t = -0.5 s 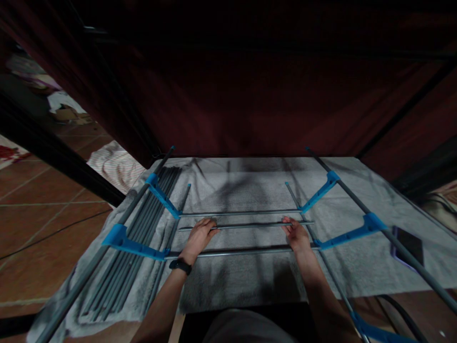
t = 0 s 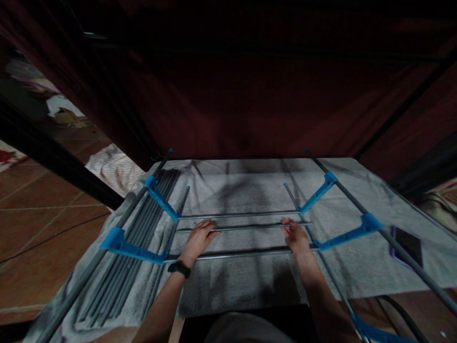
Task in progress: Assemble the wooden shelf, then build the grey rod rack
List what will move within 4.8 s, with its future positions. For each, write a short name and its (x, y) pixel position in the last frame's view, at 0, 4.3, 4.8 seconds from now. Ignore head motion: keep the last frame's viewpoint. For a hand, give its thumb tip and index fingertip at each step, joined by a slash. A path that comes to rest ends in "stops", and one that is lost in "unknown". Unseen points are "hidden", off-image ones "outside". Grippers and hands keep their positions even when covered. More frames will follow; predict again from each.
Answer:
grey metal rod: (246, 227) (254, 222) (254, 220)
right hand: (290, 223)/(291, 222) (297, 220)/(297, 220) (298, 218)/(299, 221)

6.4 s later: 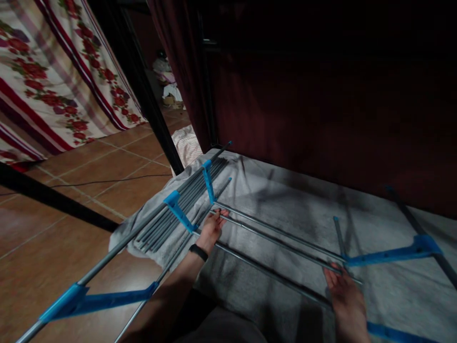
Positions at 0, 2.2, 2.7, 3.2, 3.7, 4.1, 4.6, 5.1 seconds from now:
grey metal rod: (275, 242) (277, 245) (276, 242) (273, 238) (269, 236) (266, 235) (262, 233) (265, 239)
left hand: (220, 211)/(220, 211) (228, 220)/(231, 223) (230, 223)/(237, 225) (238, 227)/(245, 226) (242, 229)/(243, 227) (237, 225)/(239, 224) (233, 224)/(235, 222) (235, 230)/(238, 229)

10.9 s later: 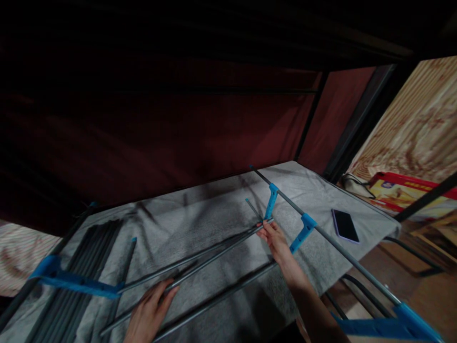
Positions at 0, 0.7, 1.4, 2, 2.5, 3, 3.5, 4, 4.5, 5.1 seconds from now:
grey metal rod: (206, 263) (207, 248) (206, 240) (204, 239) (195, 240) (190, 237) (198, 232) (189, 230) (186, 234) (186, 234)
left hand: (174, 294)/(173, 284) (174, 282)/(173, 273) (175, 273)/(174, 264) (175, 267)/(172, 261) (171, 263)/(168, 256) (166, 257)/(164, 252) (162, 253)/(163, 250) (163, 251)/(166, 240) (164, 250)/(167, 238) (167, 248)/(170, 240)
right hand: (264, 222)/(264, 224) (262, 205)/(263, 208) (263, 198)/(262, 197) (264, 198)/(261, 197) (265, 199)/(263, 199) (275, 206)/(279, 197) (275, 207)/(278, 198) (274, 204)/(276, 193) stops

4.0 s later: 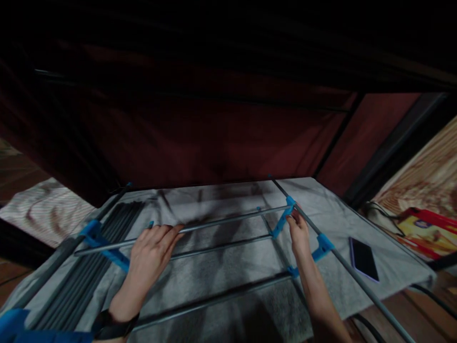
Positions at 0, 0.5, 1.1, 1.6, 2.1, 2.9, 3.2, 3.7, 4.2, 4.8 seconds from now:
grey metal rod: (204, 224) (201, 226) (202, 226) (220, 222) (222, 222) (225, 217) stops
left hand: (179, 238)/(183, 228) (181, 237)/(185, 226) (183, 235)/(186, 229) (188, 236)/(187, 234) (190, 235)/(190, 229) (156, 194)/(158, 193) (126, 206)/(121, 210) (125, 220)/(122, 218) (124, 228)/(121, 223) (112, 207)/(123, 225)

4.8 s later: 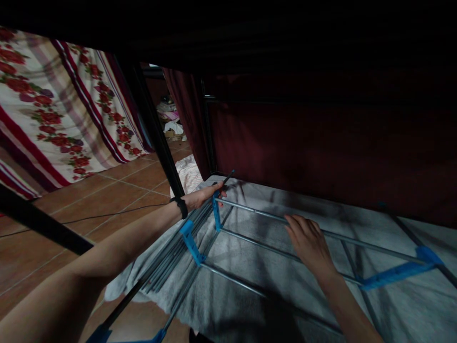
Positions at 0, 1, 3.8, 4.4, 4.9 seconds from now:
grey metal rod: (298, 224) (286, 219) (300, 221) stops
grey metal rod: hidden hidden hidden (270, 169) (297, 266)
right hand: (289, 229)/(285, 217) (270, 218)/(271, 219) (303, 299)/(293, 288) stops

